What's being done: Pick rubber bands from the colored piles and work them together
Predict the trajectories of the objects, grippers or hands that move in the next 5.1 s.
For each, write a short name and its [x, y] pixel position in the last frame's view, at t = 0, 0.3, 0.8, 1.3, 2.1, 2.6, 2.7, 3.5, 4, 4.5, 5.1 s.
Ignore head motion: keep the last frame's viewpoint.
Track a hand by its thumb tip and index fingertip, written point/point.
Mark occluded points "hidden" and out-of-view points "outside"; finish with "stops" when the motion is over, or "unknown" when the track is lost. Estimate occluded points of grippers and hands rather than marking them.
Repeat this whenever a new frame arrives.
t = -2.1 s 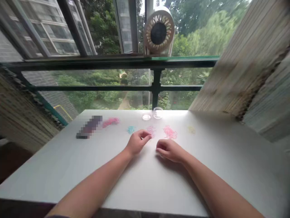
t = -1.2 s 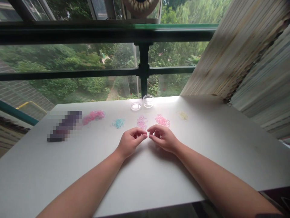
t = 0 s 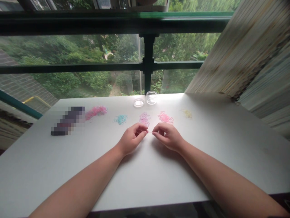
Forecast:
small pink rubber band: [150, 133] [150, 134] [150, 132] [150, 134] [149, 138] [150, 137] [149, 138] [162, 124] stops
left hand: [147, 133]/[148, 130] [146, 135]/[148, 132] [140, 129]/[141, 129] [143, 133]/[144, 133] [146, 139]/[147, 140] [147, 139]/[148, 140] [146, 138]/[147, 139] [160, 126]/[161, 127] [158, 125]/[160, 123] [160, 127]/[160, 125] [160, 124]/[159, 126]
right hand: [155, 134]/[154, 136] [154, 135]/[153, 136] [155, 133]/[154, 134] [154, 136]/[155, 135] [154, 137]/[153, 138] [154, 137]/[153, 138] [154, 137]/[153, 138] [149, 159]/[156, 158] stops

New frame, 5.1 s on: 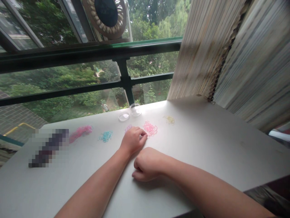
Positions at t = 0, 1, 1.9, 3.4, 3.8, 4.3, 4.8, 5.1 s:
left hand: [145, 135]/[145, 137] [126, 136]/[127, 135] [121, 138]/[125, 133] [126, 137]/[128, 136] [123, 138]/[128, 135] [116, 138]/[126, 132] [85, 137]/[87, 133] [65, 148]/[69, 140]
right hand: [135, 176]/[142, 173] [138, 167]/[146, 166] [139, 168]/[146, 167] [139, 167]/[146, 168] [139, 167]/[146, 168] [139, 167]/[146, 168] [138, 165]/[145, 166] [140, 157]/[142, 161]

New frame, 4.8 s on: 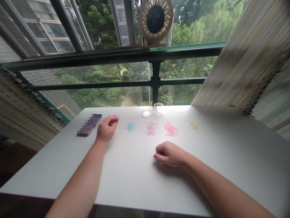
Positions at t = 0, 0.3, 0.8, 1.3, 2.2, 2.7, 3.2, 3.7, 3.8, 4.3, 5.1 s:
small light purple rubber band: hidden hidden hidden [110, 126] [157, 138] [156, 139] [156, 141] stops
left hand: [116, 122]/[118, 119] [100, 127]/[103, 122] [107, 129]/[106, 128] [110, 127]/[111, 128] [156, 139]/[156, 142] [155, 141]/[155, 140] [154, 142]/[154, 139] [154, 142]/[154, 141] [155, 143]/[154, 143] [155, 144]/[155, 145] [152, 142]/[153, 142]
right hand: [157, 157]/[164, 160] [159, 151]/[161, 155] [161, 149]/[159, 151] [160, 148]/[158, 150] [158, 140]/[159, 140] [159, 141]/[160, 141] [158, 142]/[158, 143] stops

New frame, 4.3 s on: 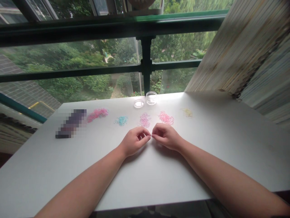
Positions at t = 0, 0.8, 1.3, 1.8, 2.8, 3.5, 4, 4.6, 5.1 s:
small light purple rubber band: [151, 136] [150, 135] [150, 134] [149, 131] [144, 127] [142, 125] hidden hidden hidden
left hand: [150, 137]/[150, 138] [147, 135]/[147, 136] [146, 134]/[148, 136] [144, 131]/[145, 133] [142, 129]/[143, 129] [139, 127]/[141, 126] [132, 123]/[133, 122] [96, 122]/[98, 119] [102, 118]/[101, 118]

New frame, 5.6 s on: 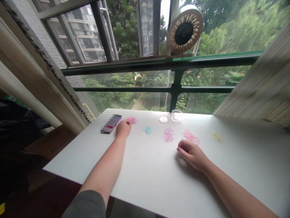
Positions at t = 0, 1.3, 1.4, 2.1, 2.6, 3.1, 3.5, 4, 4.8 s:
small yellow rubber band: hidden hidden hidden [130, 124] [130, 121] [172, 144] [176, 147] stops
left hand: [131, 124]/[130, 124] [130, 125]/[130, 124] [129, 125]/[130, 124] [130, 124]/[129, 123] [131, 120]/[131, 121] [172, 144]/[170, 146] [175, 147]/[175, 149] [174, 148]/[173, 150] [175, 151]/[174, 148]
right hand: [179, 150]/[181, 152] [179, 150]/[181, 153] [179, 150]/[181, 154] [179, 151]/[181, 154] [178, 151]/[181, 154] [177, 151]/[177, 148] [178, 148]/[176, 145] [178, 150]/[177, 150] [179, 150]/[179, 151]

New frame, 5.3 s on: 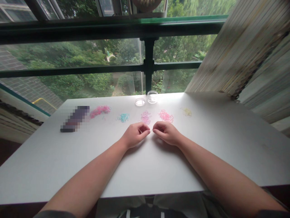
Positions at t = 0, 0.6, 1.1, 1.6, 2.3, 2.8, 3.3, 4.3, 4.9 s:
small yellow rubber band: [151, 131] [151, 131] [151, 131] [151, 131] [152, 131] [164, 118] [191, 114] [188, 115] hidden
right hand: [155, 132]/[155, 133] [154, 132]/[154, 133] [155, 132]/[154, 133] [155, 132]/[155, 133] [155, 132]/[155, 133] [167, 120]/[165, 121] [194, 115]/[191, 116] [192, 117]/[189, 117] [188, 113]/[192, 120]

